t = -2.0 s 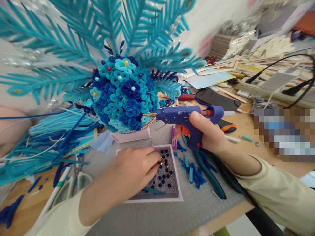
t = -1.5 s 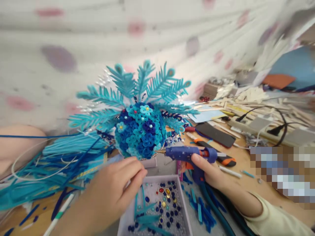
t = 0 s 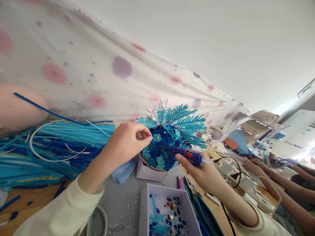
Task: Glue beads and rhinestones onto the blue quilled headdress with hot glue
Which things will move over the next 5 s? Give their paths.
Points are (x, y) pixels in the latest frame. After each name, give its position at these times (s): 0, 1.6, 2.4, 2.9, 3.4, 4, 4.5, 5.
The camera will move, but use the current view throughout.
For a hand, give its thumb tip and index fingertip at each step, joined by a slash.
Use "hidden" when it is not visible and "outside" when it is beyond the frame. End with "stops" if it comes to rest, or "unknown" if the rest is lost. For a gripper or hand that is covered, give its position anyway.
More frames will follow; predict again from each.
blue hot glue gun: (186, 156) (212, 171) (212, 172) (216, 176) (220, 179) (218, 186) (217, 190) (215, 196)
small pearl bead: (147, 136) (162, 149) hidden hidden hidden hidden hidden hidden
left hand: (151, 137)/(151, 140) (160, 147)/(162, 150) (162, 144)/(154, 142) (162, 144)/(155, 142) (169, 154)/(155, 151) (126, 130)/(113, 126) (182, 162)/(164, 152) (169, 136)/(154, 130)
right hand: (175, 154)/(187, 168) (207, 168)/(201, 172) (208, 168)/(203, 178) unknown

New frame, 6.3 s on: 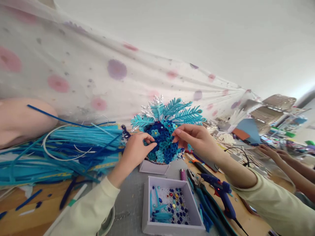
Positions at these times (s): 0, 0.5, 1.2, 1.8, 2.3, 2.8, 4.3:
left hand: (155, 143)/(154, 142) (151, 133)/(147, 136) (156, 133)/(151, 135) (124, 129)/(120, 126) (139, 133)/(140, 126) (169, 157)/(171, 148) (171, 164)/(179, 166)
right hand: (173, 130)/(174, 140) (173, 134)/(173, 141) (148, 175)/(142, 173) (161, 204)/(160, 207) (181, 170)/(175, 152) (198, 173)/(184, 175) (197, 177)/(201, 192)

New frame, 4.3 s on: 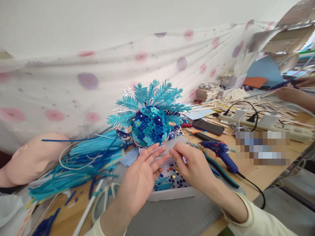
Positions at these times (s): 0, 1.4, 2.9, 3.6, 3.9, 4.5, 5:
left hand: (147, 146)/(158, 145) (145, 154)/(148, 161) (143, 150)/(139, 158) (144, 151)/(149, 152) (139, 153)/(143, 155) (146, 152)/(150, 152) (114, 136)/(116, 148)

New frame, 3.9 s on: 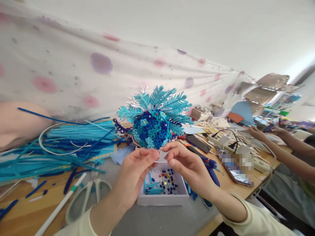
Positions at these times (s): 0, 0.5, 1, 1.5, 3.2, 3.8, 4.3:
blue hot glue gun: (208, 164) (208, 164) (208, 164) (208, 164) (213, 157) (211, 155) (198, 147)
left hand: (160, 151)/(155, 155) (159, 152)/(160, 153) (132, 128)/(127, 141) (151, 156)/(137, 165) (127, 138)/(120, 135) (129, 141)/(124, 142) (162, 134)/(165, 133)
right hand: (169, 160)/(167, 165) (167, 155)/(158, 157) (178, 152)/(172, 153) (141, 143)/(138, 135) (210, 155)/(208, 163) (215, 152)/(206, 159) (202, 143)/(197, 154)

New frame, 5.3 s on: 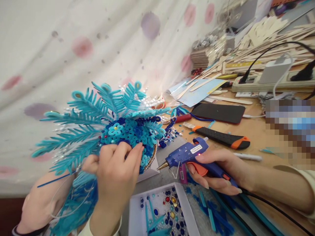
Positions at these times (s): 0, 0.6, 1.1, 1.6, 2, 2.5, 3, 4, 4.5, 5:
blue hot glue gun: (192, 156) (192, 156) (194, 154) (195, 154) (198, 154) (197, 154) (186, 159) (183, 158) (185, 158) (181, 159)
left hand: (139, 148)/(140, 148) (140, 148)/(137, 151) (124, 150)/(122, 147) (137, 147)/(136, 148) (139, 146)/(135, 148) unknown

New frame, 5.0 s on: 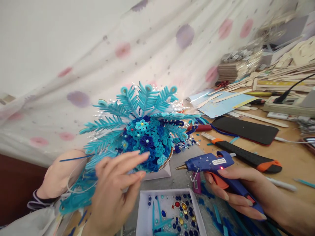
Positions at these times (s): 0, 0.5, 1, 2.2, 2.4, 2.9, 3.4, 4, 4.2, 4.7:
blue hot glue gun: (214, 165) (213, 164) (211, 167) (206, 168) (206, 169) (205, 168) (205, 168) (206, 168) (207, 169) (209, 168)
small light blue pearl bead: hidden hidden hidden hidden hidden hidden hidden (153, 205) (142, 206) (120, 200)
left hand: (135, 169)/(142, 175) (105, 190)/(109, 180) (101, 200)/(107, 192) (145, 215)/(150, 224) (147, 212)/(153, 221) (162, 214)/(164, 224) (163, 219)/(166, 228) (150, 207)/(153, 209) (143, 205)/(145, 203) (121, 198)/(121, 199)
right hand: (218, 171)/(216, 189) (217, 170)/(212, 181) (215, 172)/(211, 182) (213, 175)/(207, 182) (213, 175)/(208, 184) (213, 176)/(207, 184) (211, 175)/(207, 183) (213, 174)/(206, 182) (215, 175)/(207, 184) (215, 175)/(213, 187)

